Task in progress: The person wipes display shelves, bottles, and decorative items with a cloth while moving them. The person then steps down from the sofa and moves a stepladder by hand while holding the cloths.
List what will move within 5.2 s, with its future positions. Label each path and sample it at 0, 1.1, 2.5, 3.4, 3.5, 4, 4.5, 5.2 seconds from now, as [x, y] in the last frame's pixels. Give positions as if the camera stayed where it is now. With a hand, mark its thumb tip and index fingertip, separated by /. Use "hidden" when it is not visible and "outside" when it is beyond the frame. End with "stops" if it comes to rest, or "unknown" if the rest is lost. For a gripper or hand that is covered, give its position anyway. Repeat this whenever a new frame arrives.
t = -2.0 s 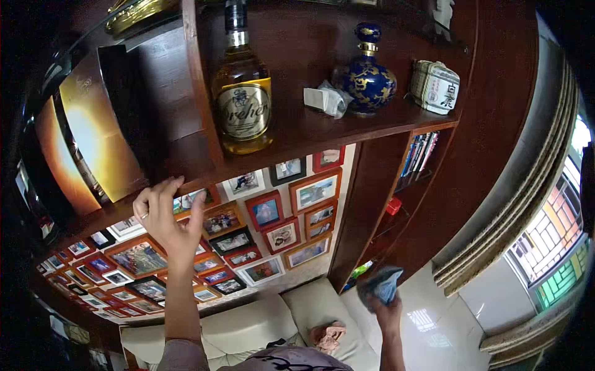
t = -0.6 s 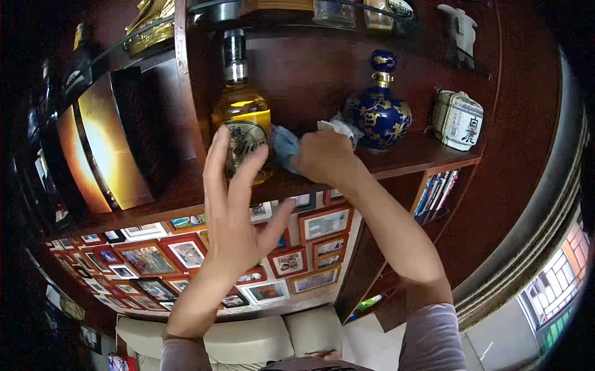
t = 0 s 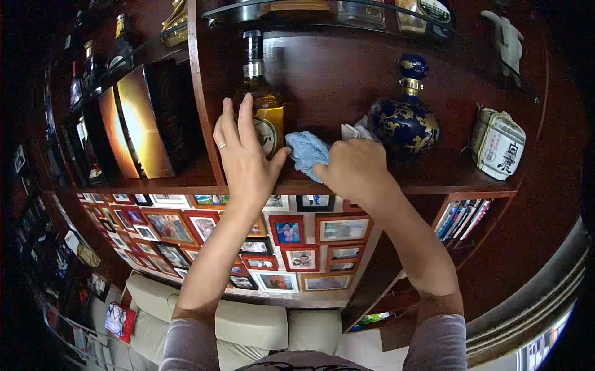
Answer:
light blue cloth: [308, 153] [310, 146] [285, 158] [300, 138] [304, 139] [304, 146] [304, 146] [306, 161]
Dreher bottle of amber liquor: [259, 111] [270, 110] [111, 292] [114, 279] [111, 288] [105, 292] stops
small beige vase with yellow top: hidden hidden [262, 126] [262, 126] [262, 126] [261, 128] [290, 126] [293, 123]
left hand: [279, 149]/[249, 96] [292, 139]/[247, 94] [167, 334]/[63, 297] [151, 312]/[74, 285] [146, 318]/[74, 294] [137, 319]/[73, 297] [129, 316]/[73, 299] [123, 313]/[70, 295]
right hand: [318, 167]/[341, 166] [318, 160]/[336, 159] [306, 157]/[313, 150] [311, 143]/[322, 136] [310, 143]/[324, 131] [249, 122]/[266, 106] [281, 117]/[298, 104] [275, 133]/[283, 117]

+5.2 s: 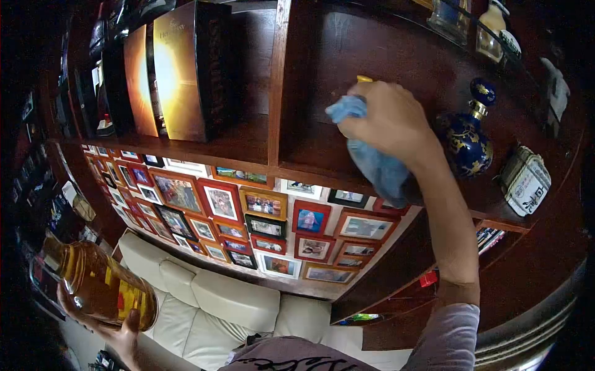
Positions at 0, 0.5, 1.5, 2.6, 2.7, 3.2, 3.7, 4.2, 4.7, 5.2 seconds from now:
light blue cloth: [377, 160] [313, 160] [435, 210] [389, 153] [388, 154] [392, 166] [391, 162] [354, 103] [328, 123] [331, 81]
Dreher bottle of amber liquor: [100, 283] [107, 294] [311, 156] [359, 98] [362, 95] [361, 88] [348, 88] [334, 72] [341, 61] [335, 99]
small beige vase with yellow top: [363, 83] [363, 83] [363, 83] [378, 113] [377, 112] [382, 110] stops
left hand: [127, 312]/[60, 283] [140, 322]/[64, 289] [356, 232]/[256, 131] [395, 156]/[342, 56] [393, 145]/[346, 53] [382, 126]/[355, 58] [367, 121]/[340, 59] [348, 132]/[310, 78] [347, 135]/[321, 96] [341, 133]/[321, 101]
right hand: [354, 121]/[361, 105] [309, 131]/[307, 126] [421, 175]/[426, 173] [385, 109]/[392, 106] [382, 108]/[391, 106] [395, 152]/[403, 145] [399, 154]/[405, 146] [368, 54]/[379, 53] [313, 66]/[313, 45] [312, 25]/[314, 10]

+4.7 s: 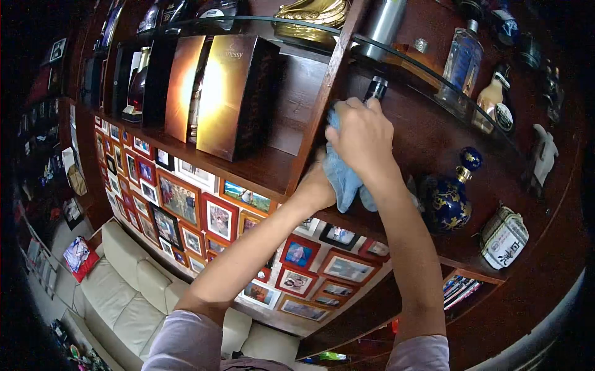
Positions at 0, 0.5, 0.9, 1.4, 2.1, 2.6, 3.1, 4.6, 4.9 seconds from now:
light blue cloth: [341, 172] [350, 139] [346, 161] [356, 209] [338, 241] [447, 273] [451, 278] [426, 266] [451, 266]
Dreher bottle of amber liquor: [358, 121] [347, 152] [356, 132] [356, 140] [355, 146] stops
crumpled plastic wrapper with white card: [411, 197] [411, 197] [411, 197] [411, 197] [411, 197] [411, 197] [408, 208] [390, 198] [391, 197]
left hand: [351, 184]/[337, 148] [347, 181]/[336, 151] [343, 189]/[335, 148] [344, 146]/[328, 129] [358, 188]/[372, 157] [399, 209]/[409, 200] [398, 196]/[397, 195] [372, 197]/[370, 196] [374, 198]/[370, 198]
right hand: [340, 125]/[344, 108] [348, 92]/[351, 79] [348, 154]/[353, 140] [370, 170]/[380, 161] [328, 203]/[334, 197] [445, 253]/[442, 243] [461, 252]/[466, 248] [419, 231]/[420, 230] [449, 237]/[444, 230]

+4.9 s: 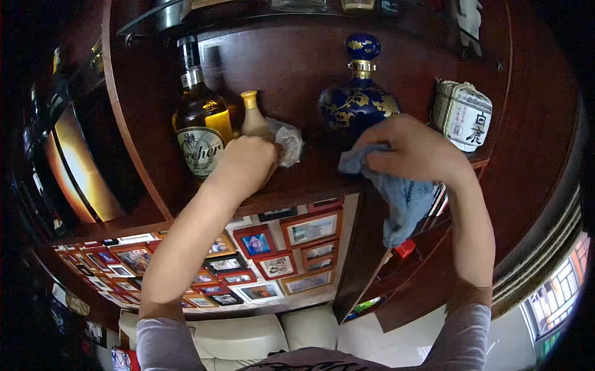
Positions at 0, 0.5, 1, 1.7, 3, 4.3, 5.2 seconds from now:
light blue cloth: [398, 193] [407, 147] [371, 128] [409, 117] [364, 142] [401, 81] [354, 138]
round blue and gold ceramic bottle: [359, 102] [359, 102] [359, 102] [362, 105] [340, 85] [347, 104] [334, 94]
left hand: [261, 160]/[259, 162] [288, 158]/[288, 129] [366, 128]/[325, 72] [372, 137]/[324, 83] [334, 106]/[291, 46] [366, 137]/[332, 83] [284, 63]/[275, 52]
right hand: [372, 157]/[363, 150] [399, 104]/[391, 85] [350, 78]/[345, 60] [393, 77]/[387, 74] [330, 102]/[327, 93] [383, 21]/[375, 20] [304, 106]/[301, 99]

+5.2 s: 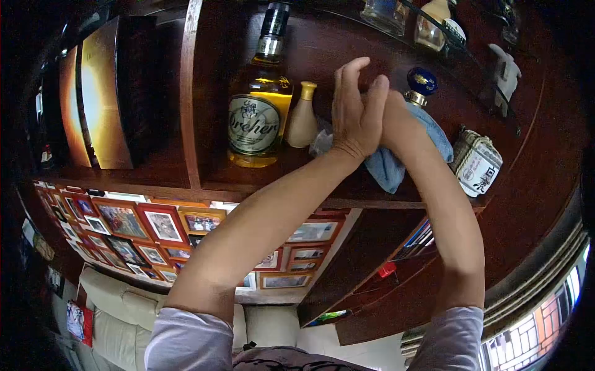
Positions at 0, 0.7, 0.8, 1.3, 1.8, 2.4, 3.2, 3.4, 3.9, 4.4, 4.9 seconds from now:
light blue cloth: [395, 160] [445, 173] [446, 166] [425, 180] [389, 184] [400, 219] [440, 195] [440, 194] [419, 183] [426, 202] [445, 198]
round blue and gold ceramic bottle: [409, 121] [405, 136] [408, 135] [410, 135] [411, 136] [410, 138] [410, 141] [411, 138] [404, 127] [406, 132] [409, 137]
left hand: [381, 77]/[365, 61] [405, 125]/[378, 101] [412, 145]/[383, 102] [415, 160]/[384, 103] [406, 97]/[384, 100] [409, 130]/[388, 104] [428, 118]/[411, 114] [425, 116]/[409, 111] [418, 99]/[404, 96] [425, 103]/[409, 98] [424, 113]/[413, 109]
right hand: [360, 116]/[358, 108] [453, 153]/[449, 141] [449, 124]/[445, 121] [436, 146]/[418, 154] [400, 202]/[397, 175] [395, 189]/[389, 178] [430, 165]/[425, 158] [431, 162]/[429, 156] [400, 158]/[404, 151] [417, 199]/[407, 184] [440, 180]/[439, 171]

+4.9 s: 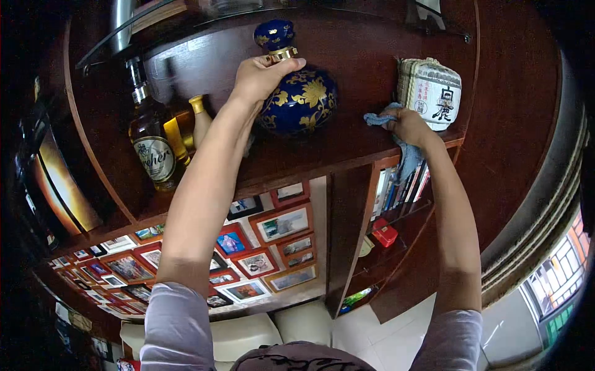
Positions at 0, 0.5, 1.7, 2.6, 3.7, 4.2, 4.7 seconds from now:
light blue cloth: [402, 144] [396, 140] [329, 153] [379, 109] [412, 153] [397, 147] [476, 137]
round blue and gold ceramic bottle: [297, 97] [320, 94] [323, 94] [324, 94] [325, 95] [329, 94] [343, 93]
left hand: [304, 64]/[295, 67] [330, 64]/[317, 65] [230, 44]/[258, 61] [316, 120]/[283, 77] [316, 116]/[284, 75] [316, 109]/[295, 66] [434, 121]/[414, 78]
right hand: [386, 126]/[383, 117] [386, 123]/[384, 114] [257, 132]/[258, 131] [366, 63]/[367, 54] [395, 133]/[386, 121] [384, 133]/[373, 124] [478, 113]/[473, 108]

